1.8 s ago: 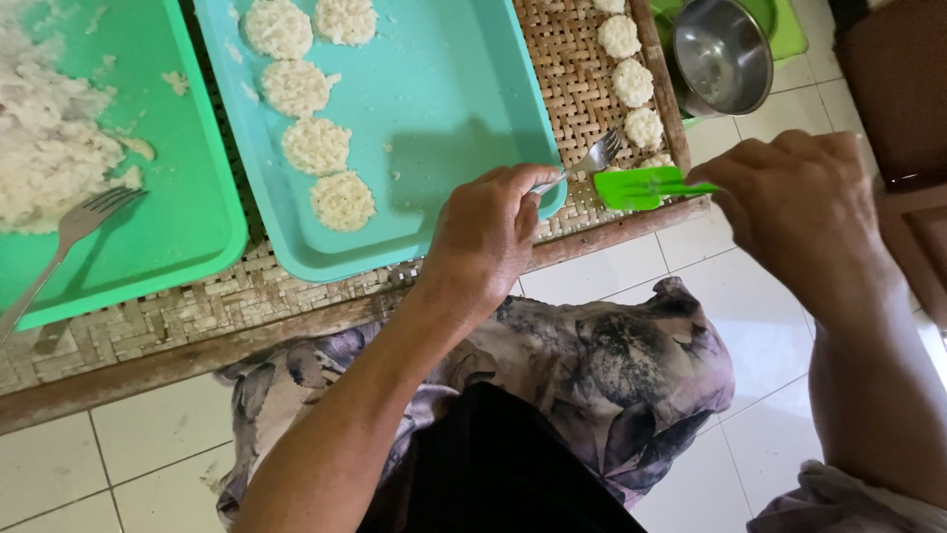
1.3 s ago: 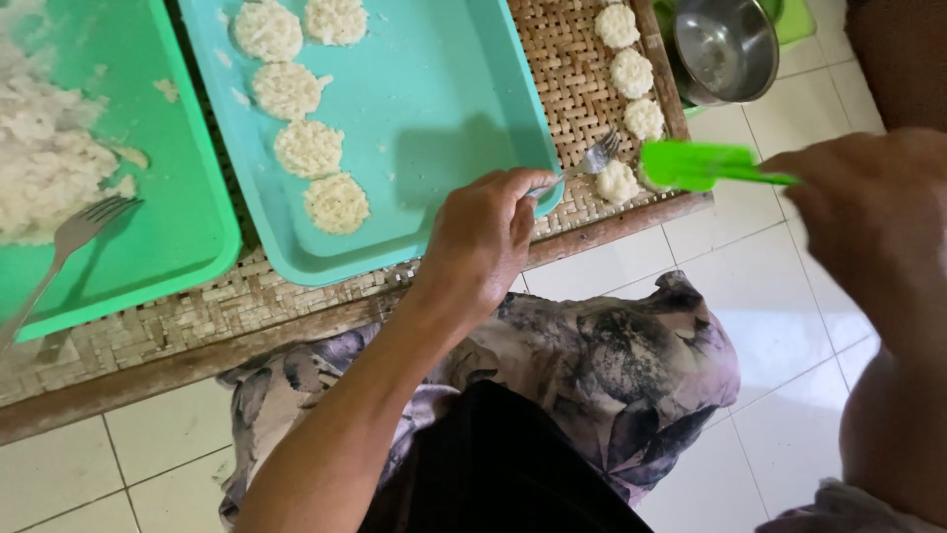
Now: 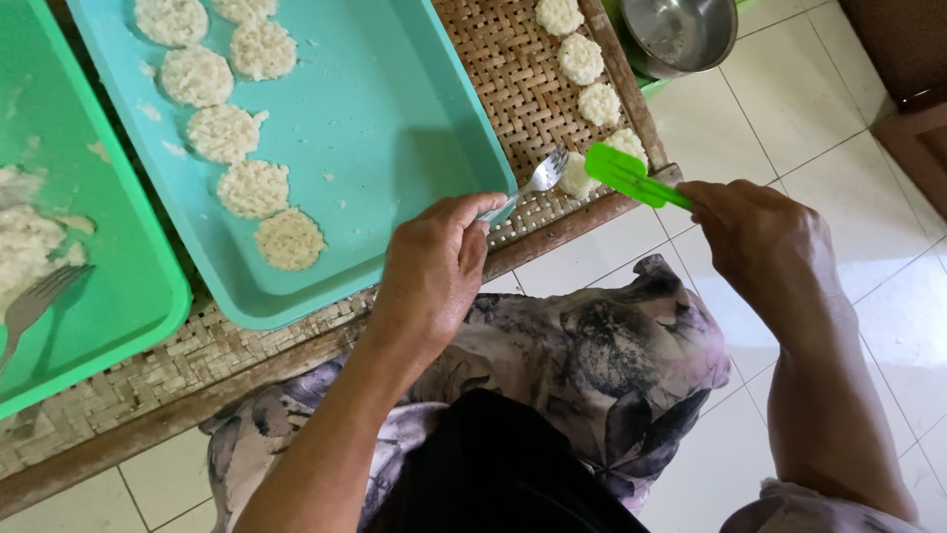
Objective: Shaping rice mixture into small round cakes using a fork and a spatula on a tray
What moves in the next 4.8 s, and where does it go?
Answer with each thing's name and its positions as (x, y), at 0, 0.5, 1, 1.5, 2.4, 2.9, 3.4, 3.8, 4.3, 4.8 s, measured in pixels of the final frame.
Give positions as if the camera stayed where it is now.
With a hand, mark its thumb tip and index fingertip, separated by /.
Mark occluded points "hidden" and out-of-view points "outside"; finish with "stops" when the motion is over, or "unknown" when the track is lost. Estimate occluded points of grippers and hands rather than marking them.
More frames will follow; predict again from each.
green plastic spatula: (642, 182) (636, 196) (626, 178) (636, 188) (610, 157) (615, 153) (628, 157) (624, 174) (642, 178) (650, 173)
right hand: (697, 207)/(686, 186) (699, 217)/(688, 200) (686, 195)/(667, 176) (699, 204)/(683, 190) (674, 149)/(655, 141) (684, 152)/(658, 137) (685, 154)/(687, 151) (681, 173)/(683, 173) (711, 181)/(712, 172) (724, 171)/(720, 158)

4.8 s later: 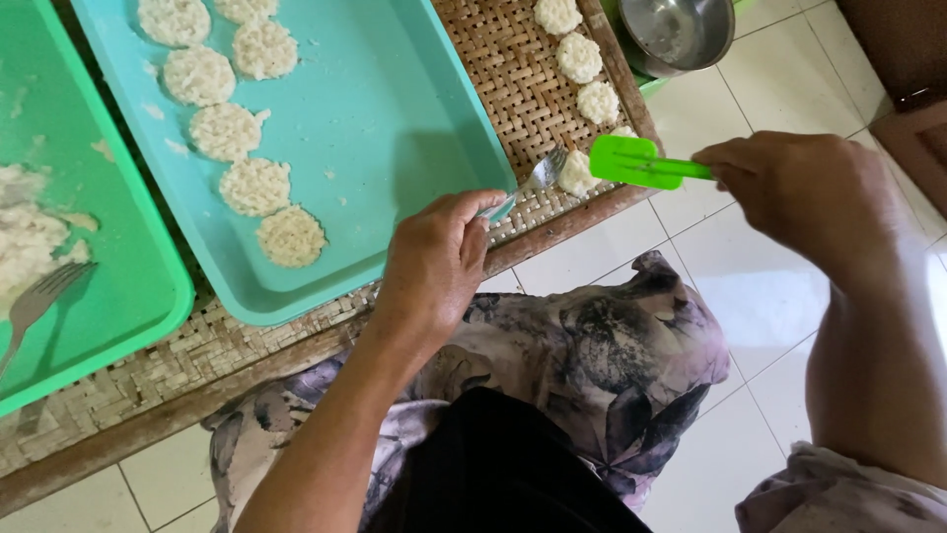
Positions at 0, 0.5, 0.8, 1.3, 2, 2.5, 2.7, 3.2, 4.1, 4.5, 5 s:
green plastic spatula: (651, 166) (659, 175) (657, 166) (656, 176) (632, 194) (652, 181) (654, 166) (524, 87) (329, 110) (327, 65) (401, 66)
small shiny metal fork: (524, 187) (528, 186) (523, 187) (523, 186) (522, 187) (473, 144) (435, 133) (190, 128) (149, 178) (156, 176) (169, 77)
left hand: (483, 229)/(499, 193) (486, 227)/(500, 194) (485, 226)/(499, 194) (481, 228)/(496, 192) (482, 227)/(495, 194) (433, 195)/(442, 160) (402, 183)/(410, 146) (151, 198)/(157, 152) (120, 239)/(130, 207) (129, 238)/(138, 203) (149, 133)/(149, 101)
right hand: (725, 162)/(721, 149) (723, 177)/(723, 169) (731, 174)/(722, 159) (732, 181)/(719, 167) (697, 182)/(681, 179) (724, 175)/(702, 170) (714, 160)/(699, 155) (606, 111)/(587, 64) (382, 136)/(358, 105) (395, 101)/(372, 70) (456, 74)/(443, 62)

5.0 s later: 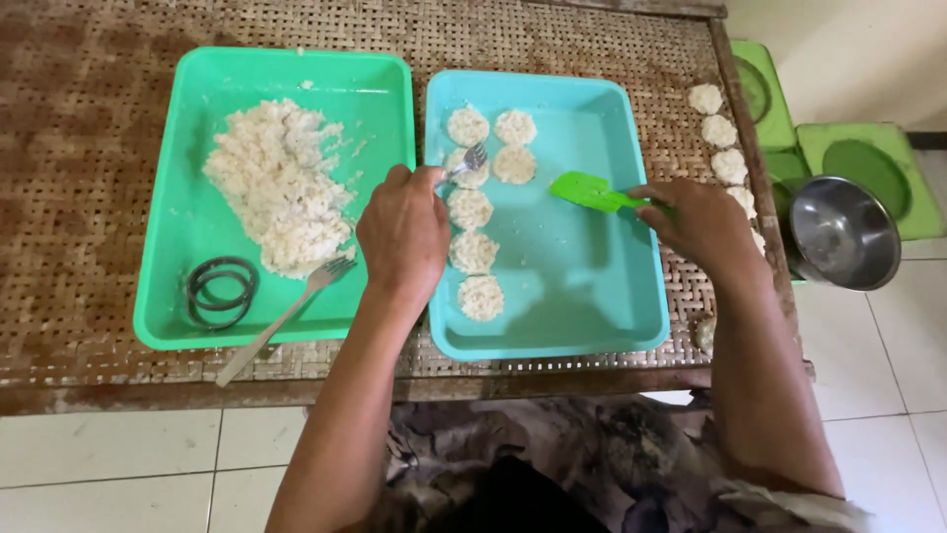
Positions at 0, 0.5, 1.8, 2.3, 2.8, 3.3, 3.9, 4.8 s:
green plastic spatula: (602, 195) (583, 171) (719, 206) (750, 289) (760, 292) (763, 299) (814, 298) (773, 293)
small shiny metal fork: (457, 170) (461, 159) (564, 175) (698, 275) (702, 278) (705, 287) (699, 284) (682, 256)
small round rice cake: (513, 164) (513, 164) (676, 165) (719, 256) (735, 259) (730, 261) (746, 261) (739, 269)
left hand: (430, 201)/(437, 181) (443, 186)/(442, 174) (518, 209)/(545, 185) (651, 280)/(687, 270) (663, 289)/(690, 279) (669, 292)/(689, 284) (664, 289)/(683, 279) (648, 263)/(672, 252)
right hand: (647, 213)/(635, 200) (631, 167)/(618, 160) (741, 248)/(740, 218) (786, 318)/(780, 299) (793, 321)/(782, 301) (801, 330)/(789, 309) (859, 342)/(863, 321) (817, 332)/(810, 313)

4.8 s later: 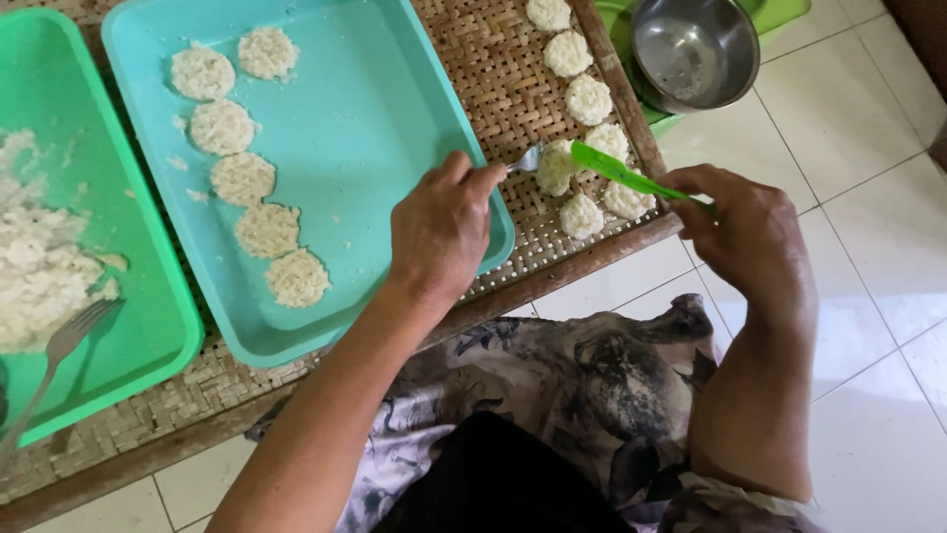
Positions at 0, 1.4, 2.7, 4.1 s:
green plastic spatula: (627, 175) (589, 143) (613, 181) (642, 162)
small shiny metal fork: (513, 167) (498, 144) (497, 151) (523, 187)
left hand: (479, 187)/(501, 166) (458, 177)/(478, 150) (453, 177)/(480, 154) (487, 209)/(508, 183)
right hand: (677, 206)/(668, 186) (638, 153)/(628, 137) (677, 186)/(667, 172) (709, 186)/(701, 161)

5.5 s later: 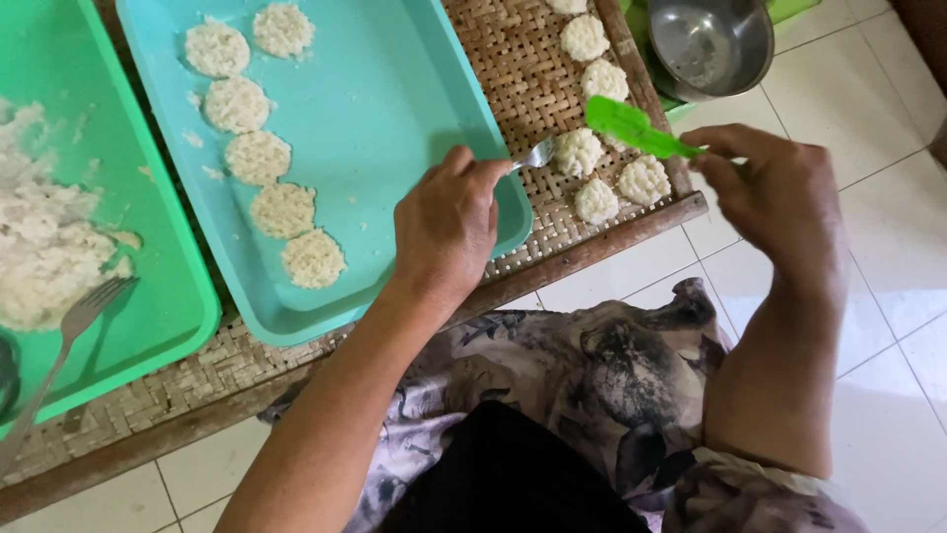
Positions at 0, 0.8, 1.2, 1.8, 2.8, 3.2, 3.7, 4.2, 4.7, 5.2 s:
green plastic spatula: (642, 132) (623, 159) (635, 160) (627, 169) (586, 132) (584, 134) (604, 153) (615, 163) (628, 162) (676, 142)
small shiny metal fork: (522, 161) (519, 162) (519, 163) (517, 161) (509, 145) (506, 144) (509, 140) (513, 146) stops
left hand: (481, 187)/(502, 162) (481, 194)/(498, 166) (480, 193)/(497, 167) (478, 195)/(496, 165) (471, 170)/(489, 149) (468, 173)/(485, 148) (467, 168)/(487, 146) (473, 174)/(491, 154) stops
right hand: (704, 152)/(693, 137) (685, 179)/(673, 159) (698, 179)/(691, 161) (693, 190)/(686, 170) (638, 119)/(627, 113) (649, 134)/(613, 110) (653, 148)/(658, 140) (667, 147)/(665, 135) (691, 149)/(690, 143) (746, 149)/(744, 135)

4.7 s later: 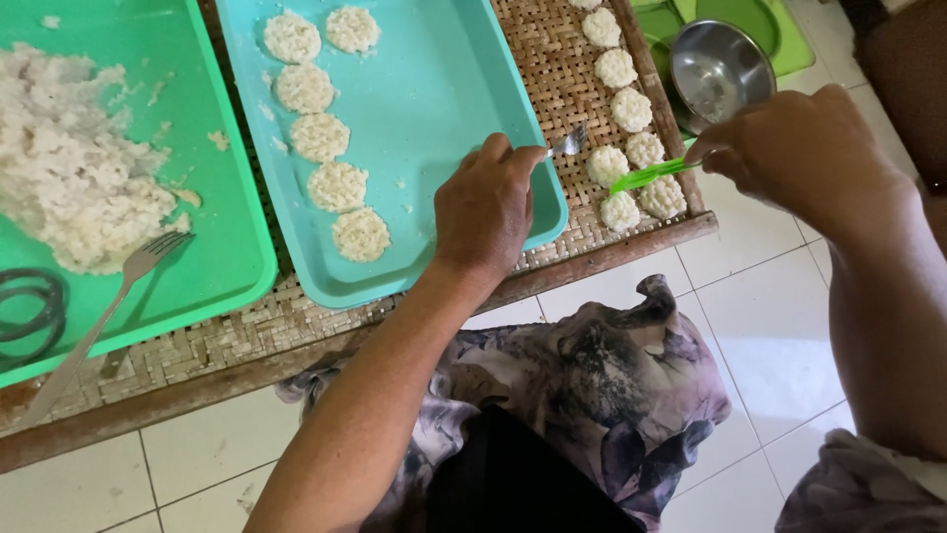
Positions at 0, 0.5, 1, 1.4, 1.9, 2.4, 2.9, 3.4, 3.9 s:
green plastic spatula: (653, 173) (695, 160) (678, 155) (673, 162) (654, 173) (662, 153) (647, 166) (648, 161) (684, 154)
left hand: (518, 175)/(536, 152) (518, 172)/(535, 150) (517, 176)/(535, 152) (516, 174)/(533, 154) (517, 182)/(535, 157) (515, 183)/(534, 159) (515, 183)/(535, 160) (513, 182)/(533, 160) (496, 167)/(521, 150)
right hand: (713, 164)/(711, 160) (760, 168)/(758, 157) (736, 168)/(727, 159) (730, 181)/(722, 172) (706, 196)/(693, 182) (712, 171)/(701, 161) (702, 182)/(683, 171) (721, 170)/(687, 159) (742, 176)/(731, 166)

